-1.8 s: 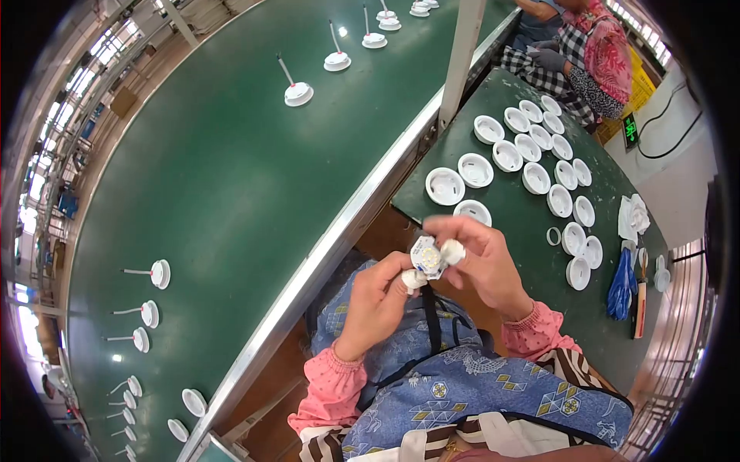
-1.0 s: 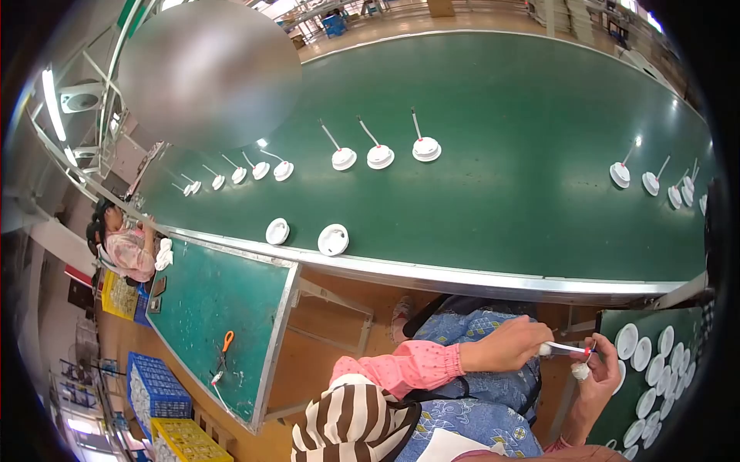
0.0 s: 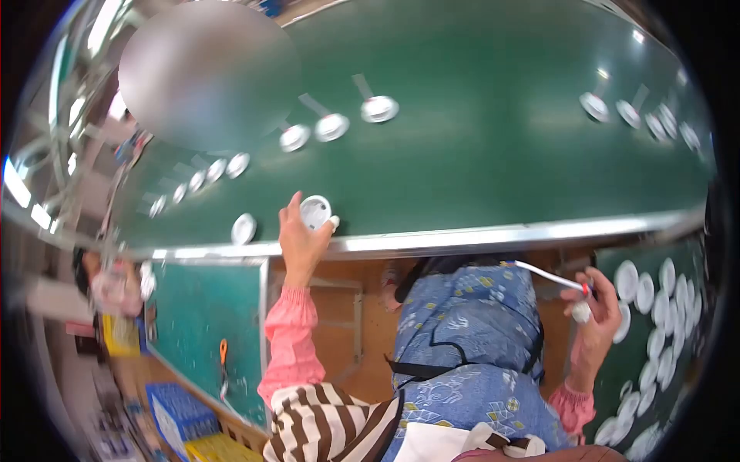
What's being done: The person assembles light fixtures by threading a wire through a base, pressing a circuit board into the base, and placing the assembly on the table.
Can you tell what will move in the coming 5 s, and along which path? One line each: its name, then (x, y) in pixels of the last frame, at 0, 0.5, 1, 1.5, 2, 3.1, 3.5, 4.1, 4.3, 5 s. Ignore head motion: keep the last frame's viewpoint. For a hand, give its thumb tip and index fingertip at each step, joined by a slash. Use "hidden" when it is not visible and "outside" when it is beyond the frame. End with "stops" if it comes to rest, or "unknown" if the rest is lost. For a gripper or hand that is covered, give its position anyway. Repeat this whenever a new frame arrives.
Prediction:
circuit board with white wire: (587, 290) (620, 287) (600, 261) (588, 257) (582, 269) (566, 288) (567, 290) (560, 303) (560, 303) (556, 311)
round white plastic lamp base: (314, 211) (521, 193) (529, 197) (543, 211) (556, 237) (565, 282) (566, 287) (565, 299) (571, 296) (567, 307)
left hand: (332, 221)/(298, 194) (513, 228)/(497, 180) (519, 218)/(534, 175) (529, 236)/(548, 182) (540, 253)/(564, 206) (545, 299)/(574, 252) (539, 311)/(561, 251) (535, 300)/(541, 294) (537, 302)/(542, 296) (538, 307)/(543, 300)
right hand: (575, 303)/(589, 270) (603, 293)/(629, 271) (590, 279)/(614, 243) (578, 274)/(603, 236) (572, 285)/(598, 245) (569, 304)/(578, 273) (564, 309)/(575, 282) (573, 321)/(589, 295) (574, 320)/(587, 303) (571, 328)/(584, 313)

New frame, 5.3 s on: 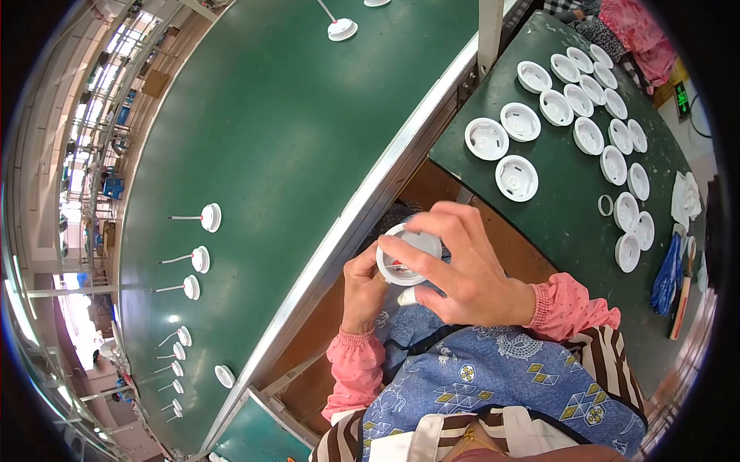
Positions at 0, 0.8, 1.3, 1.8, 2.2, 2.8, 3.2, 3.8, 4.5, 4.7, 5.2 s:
circuit board with white wire: (405, 266) (414, 272) (417, 277) (420, 282) (419, 284) (417, 287) (420, 289) (403, 304) (403, 298) stops
round white plastic lamp base: (408, 254) (413, 264) (439, 268) (421, 277) (422, 286) (422, 288) (425, 287) (413, 304) (410, 303) (411, 309) (414, 296)
left hand: (402, 265)/(402, 249) (405, 278)/(410, 263) (433, 290)/(437, 285) (409, 286)/(417, 283) (404, 296)/(413, 293) (394, 298)/(403, 296) (390, 309)/(392, 304) (363, 315)/(366, 314) (355, 295)/(355, 297) (358, 298)/(350, 299) (357, 259)/(355, 267)
right hand: (426, 282)/(394, 245) (426, 286)/(396, 243) (429, 279)/(420, 252) (415, 279)/(401, 260) (411, 274)/(404, 268) (409, 275)/(406, 277) (414, 275)/(409, 272) (405, 283)/(399, 291) (400, 287)/(397, 289) (399, 297)/(397, 297) (402, 270)/(401, 283)

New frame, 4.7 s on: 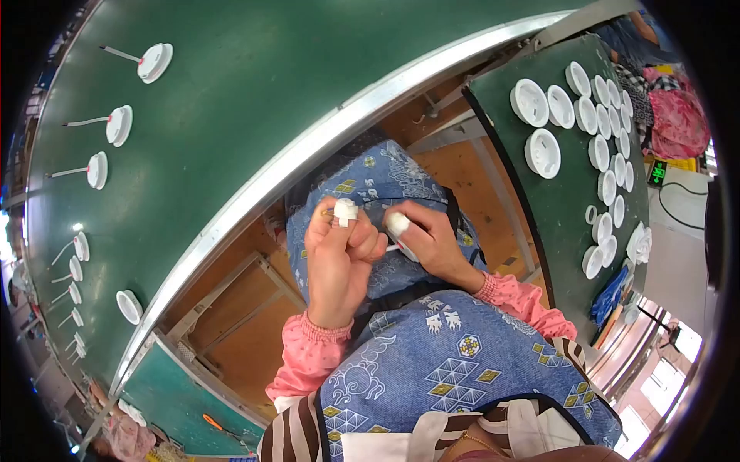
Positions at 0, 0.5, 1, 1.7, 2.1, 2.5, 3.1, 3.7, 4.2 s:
circuit board with white wire: (417, 228) (412, 224) (438, 214) (445, 202) (436, 193) (426, 202) (415, 200) (426, 219) (424, 225)
round white plastic lamp base: (405, 246) (412, 230) (434, 222) (441, 211) (431, 201) (420, 212) (409, 203) (420, 222) (421, 228)
left hand: (354, 215)/(345, 214) (369, 161)/(365, 171) (428, 117)/(428, 123) (439, 129)/(432, 110) (444, 224)/(434, 169) (436, 225)/(419, 184) (417, 208)/(404, 186) (435, 228)/(428, 200) (433, 234)/(424, 213)
right hand: (395, 227)/(388, 226) (407, 194)/(396, 211) (440, 175)/(409, 211) (456, 180)/(432, 185) (444, 179)/(430, 177) (430, 189)/(425, 195) (435, 164)/(427, 172) (442, 175)/(435, 188) (441, 180)/(437, 188)

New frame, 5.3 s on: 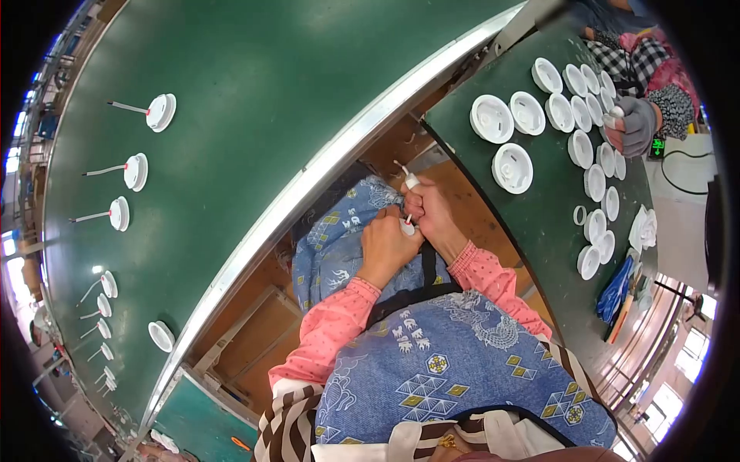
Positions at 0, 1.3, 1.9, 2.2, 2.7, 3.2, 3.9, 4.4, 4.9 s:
circuit board with white wire: (408, 225) (557, 184) (573, 126) (583, 119) hidden hidden hidden hidden hidden
round white plastic lamp base: (407, 228) (556, 195) (577, 129) (588, 121) hidden hidden hidden hidden hidden
left hand: (413, 227)/(398, 219) (554, 205)/(556, 161) (581, 84)/(600, 135) (593, 79)/(612, 125) (618, 57)/(633, 101) (364, 34)/(384, 39) (257, 74)/(270, 72) (264, 72)/(277, 75) (266, 72)/(278, 73)
right hand: (408, 186)/(404, 188) (610, 135)/(602, 135) (607, 68)/(596, 63) (602, 65)/(602, 60) (657, 94)/(649, 80) (413, 166)/(381, 168) (253, 21)/(255, 29) (256, 18)/(257, 30) (260, 17)/(261, 28)

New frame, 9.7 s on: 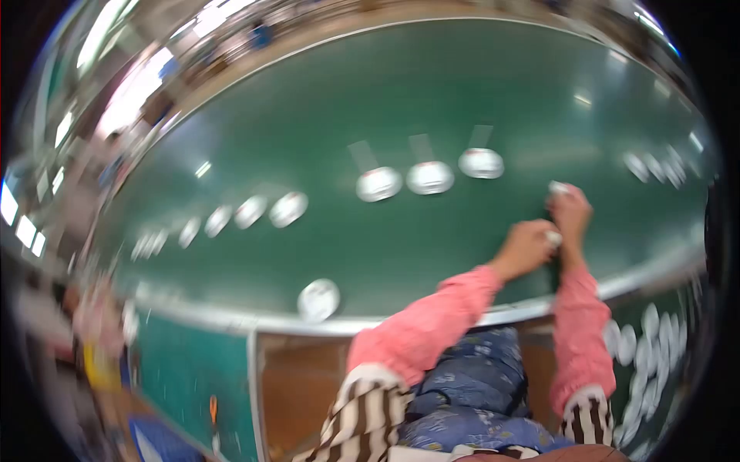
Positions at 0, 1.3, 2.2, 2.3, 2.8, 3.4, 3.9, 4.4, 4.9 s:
left hand: (551, 241)/(555, 240) (548, 243)/(536, 251) stops

